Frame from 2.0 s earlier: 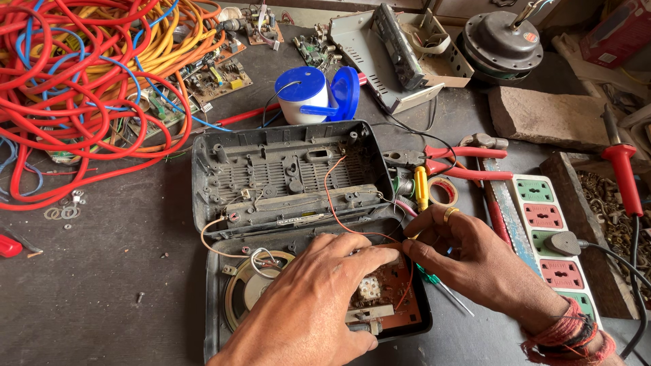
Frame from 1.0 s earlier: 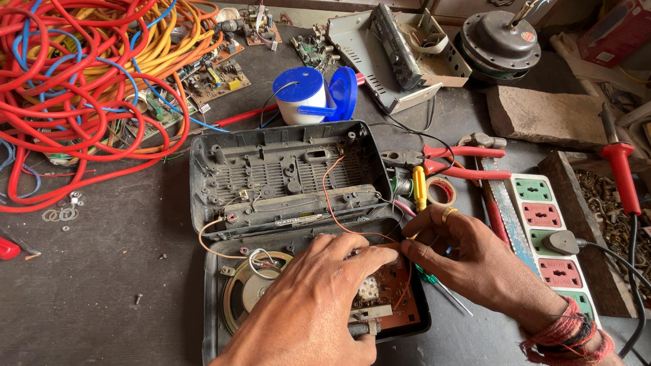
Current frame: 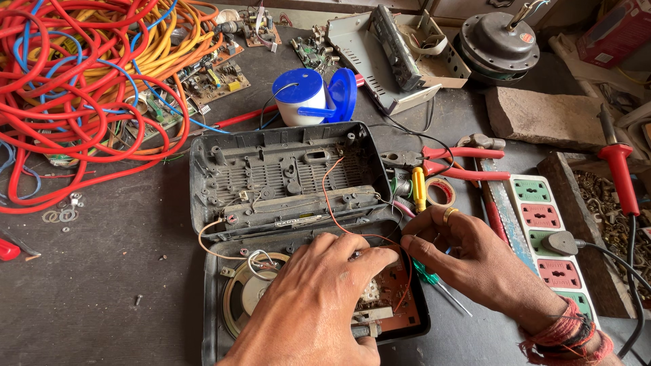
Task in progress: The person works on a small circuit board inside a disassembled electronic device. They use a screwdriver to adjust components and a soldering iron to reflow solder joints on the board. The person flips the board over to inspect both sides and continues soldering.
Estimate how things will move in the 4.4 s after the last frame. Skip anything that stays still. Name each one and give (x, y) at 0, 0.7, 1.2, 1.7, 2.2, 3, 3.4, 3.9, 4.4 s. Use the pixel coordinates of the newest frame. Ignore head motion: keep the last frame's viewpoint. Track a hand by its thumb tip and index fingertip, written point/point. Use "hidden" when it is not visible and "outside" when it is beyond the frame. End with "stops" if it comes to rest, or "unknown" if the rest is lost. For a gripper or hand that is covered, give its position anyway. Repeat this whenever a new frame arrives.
brown circuit board: (374, 292) (374, 291) (373, 292) (373, 290) (373, 292) (374, 294) (381, 293) (382, 283) (377, 263)
left hand: (362, 347)/(386, 253) (363, 337)/(388, 252) (364, 344)/(388, 253) (366, 343)/(389, 253) (364, 344)/(388, 251) (367, 348)/(390, 254) (378, 352)/(397, 250) (395, 346)/(400, 243) (399, 314)/(389, 224)
right hand: (405, 240)/(401, 235) (406, 243)/(399, 234) (405, 243)/(399, 235) (404, 244)/(399, 235) (402, 243)/(399, 236) (408, 242)/(401, 237) (411, 246)/(403, 237) (415, 245)/(403, 228) (418, 238)/(412, 226)

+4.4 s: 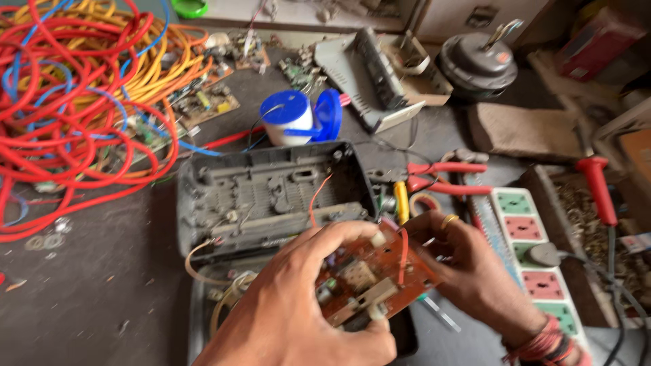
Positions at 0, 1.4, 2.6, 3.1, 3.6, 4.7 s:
brown circuit board: (363, 277) (339, 241) (358, 258) (358, 255) (350, 241) (336, 218)
left hand: (380, 328)/(371, 238) (330, 210)/(362, 205) (384, 286)/(374, 231) (378, 281)/(376, 232) (369, 253)/(374, 229) (351, 231)/(363, 221)
right hand: (404, 250)/(398, 238) (391, 237)/(384, 208) (402, 251)/(398, 214) (404, 252)/(399, 212) (397, 262)/(394, 247) (436, 262)/(420, 248)

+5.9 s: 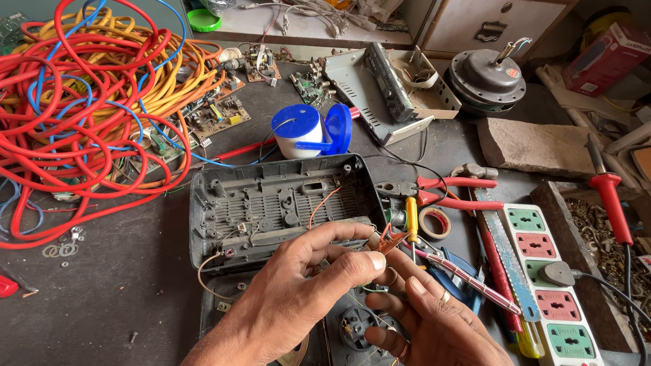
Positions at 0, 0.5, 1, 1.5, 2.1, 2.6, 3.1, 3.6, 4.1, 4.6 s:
brown circuit board: (351, 256) (351, 257) (356, 266) (366, 287) (356, 259) (358, 257) (357, 259) (364, 275) (365, 289) (365, 288)
left hand: (372, 264)/(374, 240) (373, 266)/(379, 246) (380, 283)/(368, 241) (397, 325)/(372, 248) (373, 271)/(393, 257) (366, 264)/(384, 257) (377, 273)/(385, 256) (393, 300)/(363, 247) (398, 330)/(368, 250) (399, 325)/(364, 250)
right hand: (425, 286)/(393, 259) (427, 286)/(394, 259) (444, 281)/(403, 260) (445, 277)/(398, 265) (450, 272)/(383, 256) (454, 270)/(382, 256) (455, 271)/(382, 257) (462, 266)/(398, 256) (464, 263)/(402, 265) (464, 255)/(401, 265)

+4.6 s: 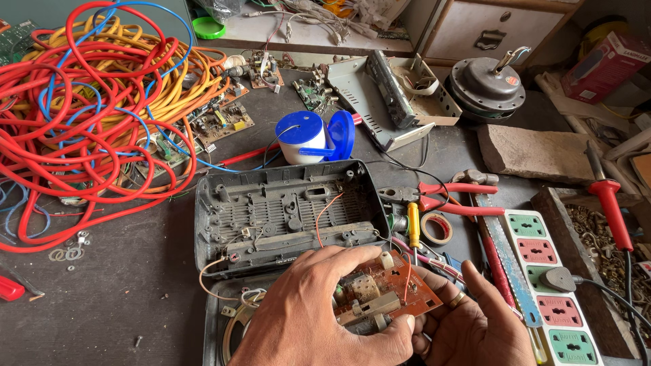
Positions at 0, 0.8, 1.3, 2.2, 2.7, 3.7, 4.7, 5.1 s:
brown circuit board: (370, 293) (366, 284) (366, 277) (365, 278) (363, 279) (360, 273) (354, 268) (356, 269)
left hand: (405, 330)/(369, 255) (396, 310)/(365, 260) (391, 296)/(359, 254) (391, 297)/(357, 261) (394, 303)/(369, 260) (389, 291)/(370, 258) (381, 284)/(374, 260) (381, 286)/(365, 252)
right hand: (468, 260)/(405, 270) (499, 256)/(472, 261) (498, 256)/(487, 270) (478, 272)/(461, 276) (441, 290)/(426, 299) (425, 300)/(395, 304) (415, 306)/(387, 297) (410, 306)/(385, 300)

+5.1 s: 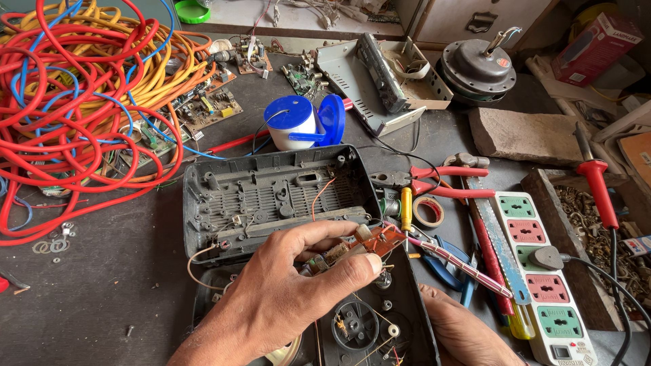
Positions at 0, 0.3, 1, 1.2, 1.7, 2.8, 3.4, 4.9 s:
brown circuit board: (344, 251) (344, 250) (355, 274) stops
left hand: (368, 267)/(354, 235) (371, 265)/(353, 233) (387, 300)/(356, 255) (390, 302)/(360, 241) (392, 304)/(376, 261) (389, 308)/(358, 255) (390, 305)/(354, 253) (389, 309)/(352, 250)
right hand: (400, 287)/(375, 282) (399, 282)/(374, 281) (413, 278)/(408, 279) (424, 277)/(426, 269) (406, 300)/(417, 263) (413, 293)/(419, 272) (415, 296)/(430, 268) (427, 291)/(419, 274)

